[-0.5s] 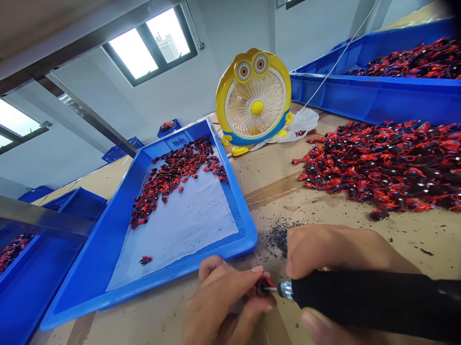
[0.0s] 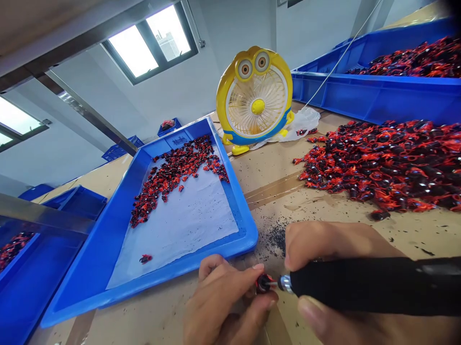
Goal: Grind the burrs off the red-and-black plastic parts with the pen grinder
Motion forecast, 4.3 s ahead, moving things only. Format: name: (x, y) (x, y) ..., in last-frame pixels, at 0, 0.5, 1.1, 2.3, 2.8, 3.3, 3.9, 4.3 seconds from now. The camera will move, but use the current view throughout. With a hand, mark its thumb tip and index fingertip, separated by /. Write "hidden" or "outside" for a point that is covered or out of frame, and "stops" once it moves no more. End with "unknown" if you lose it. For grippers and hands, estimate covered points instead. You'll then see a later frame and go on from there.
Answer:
black pen grinder: (367, 286) (368, 287) (372, 273) outside hidden hidden hidden hidden
red-and-black plastic part: hidden hidden hidden hidden hidden hidden (244, 279) (247, 293)
left hand: (268, 284)/(265, 271) (264, 284)/(267, 273) (262, 283)/(263, 272) (319, 219)/(315, 214) (235, 159)/(230, 150) (201, 180)/(198, 174) (241, 285)/(239, 272) (249, 299)/(239, 271)
right hand: (289, 288)/(303, 288) (285, 279)/(300, 278) (280, 285)/(294, 280) (402, 126)/(393, 131) unknown

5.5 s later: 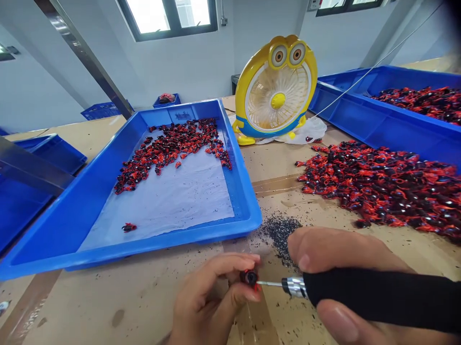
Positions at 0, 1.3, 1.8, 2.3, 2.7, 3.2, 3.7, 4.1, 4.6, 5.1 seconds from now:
black pen grinder: hidden (366, 319) (342, 316) (357, 311) (357, 307) (354, 306) (354, 303) (350, 289) (376, 282) (369, 290)
red-and-black plastic part: (250, 277) (252, 280) (249, 276) (247, 273) (246, 272) (248, 275) (247, 274) (247, 272) (241, 268) (240, 268)

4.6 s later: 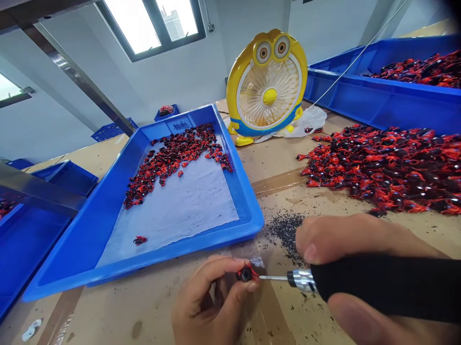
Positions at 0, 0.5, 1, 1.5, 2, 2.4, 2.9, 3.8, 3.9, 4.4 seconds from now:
black pen grinder: (378, 285) (372, 294) (360, 295) (347, 301) (351, 305) (356, 299) (353, 297) (350, 288) stops
left hand: (255, 272)/(243, 269) (257, 272)/(239, 268) (253, 274)/(242, 276) (254, 275)/(243, 279) (257, 278)/(248, 280) (262, 278)/(252, 274) (262, 281)/(253, 275) (260, 280)/(250, 275) stops
right hand: (313, 295)/(310, 266) (298, 294)/(306, 277) (256, 312)/(271, 270) (243, 336)/(262, 280) (280, 301)/(301, 304) (286, 290)/(299, 294) (286, 287)/(298, 295) (281, 284)/(291, 284) (280, 286)/(291, 287) (283, 285)/(294, 281)

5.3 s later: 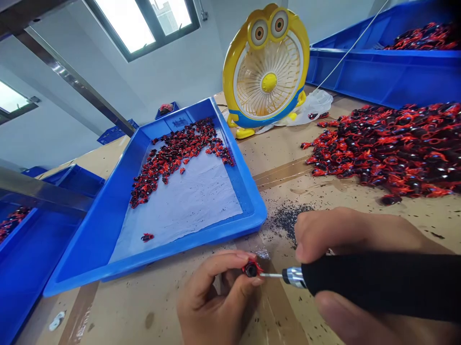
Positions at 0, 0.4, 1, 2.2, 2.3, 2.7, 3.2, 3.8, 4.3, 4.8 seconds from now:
black pen grinder: (375, 284) (361, 281) (354, 284) (369, 275) (370, 276) (371, 278) (367, 282) (355, 267) (356, 269) (367, 273)
right hand: (297, 273)/(303, 265) (281, 275)/(286, 263) (283, 279)/(291, 276) (252, 284)/(269, 248) (251, 286)/(268, 246) (262, 301)/(280, 251) (288, 274)/(299, 267) (281, 265)/(285, 261) (277, 271)/(282, 265) (293, 269)/(303, 257)

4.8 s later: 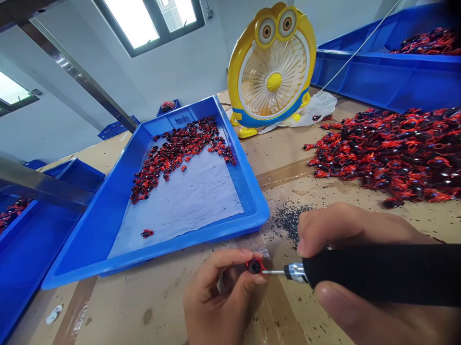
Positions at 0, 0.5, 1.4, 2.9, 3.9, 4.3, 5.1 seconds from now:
black pen grinder: (375, 274) (358, 265) (361, 251) (389, 269) (367, 272) (366, 267) (366, 267)
left hand: (266, 268)/(249, 262) (267, 268)/(259, 252) (270, 276)/(265, 252) (260, 270)/(250, 270) (254, 268)/(258, 267) (256, 267)/(258, 266) (255, 269)/(254, 265)
right hand: (297, 268)/(307, 257) (284, 264)/(286, 257) (286, 260)/(288, 255) (366, 292)/(337, 255) (268, 290)/(285, 239) (284, 276)/(296, 260) (292, 275)/(301, 258)

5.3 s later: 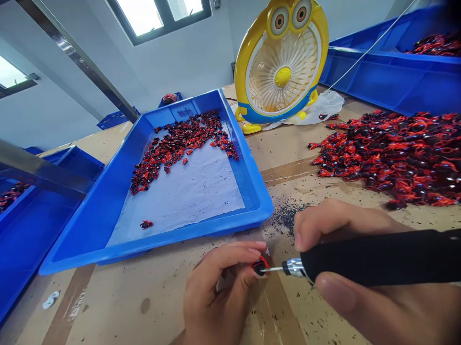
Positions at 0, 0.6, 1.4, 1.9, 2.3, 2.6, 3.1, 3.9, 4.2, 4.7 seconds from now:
black pen grinder: (375, 259) (372, 259) (377, 259) (372, 256) (375, 261) (376, 260) (379, 268) (387, 274) (379, 274) (377, 255)
left hand: (259, 264)/(259, 259) (258, 264)/(257, 260) (259, 268)/(263, 258) (258, 266)/(265, 259) (258, 263)/(261, 255) (257, 263)/(261, 255) (261, 260)/(260, 250) (265, 261)/(263, 248) (268, 267)/(268, 251) (269, 271)/(271, 256)
right hand: (293, 269)/(303, 253) (298, 261)/(308, 252) (293, 270)/(305, 254) (296, 270)/(304, 257) (299, 271)/(307, 257) (295, 272)/(306, 258) (311, 268)/(311, 255) (302, 260)/(314, 253) (299, 266)/(303, 260) (303, 253)/(303, 249)

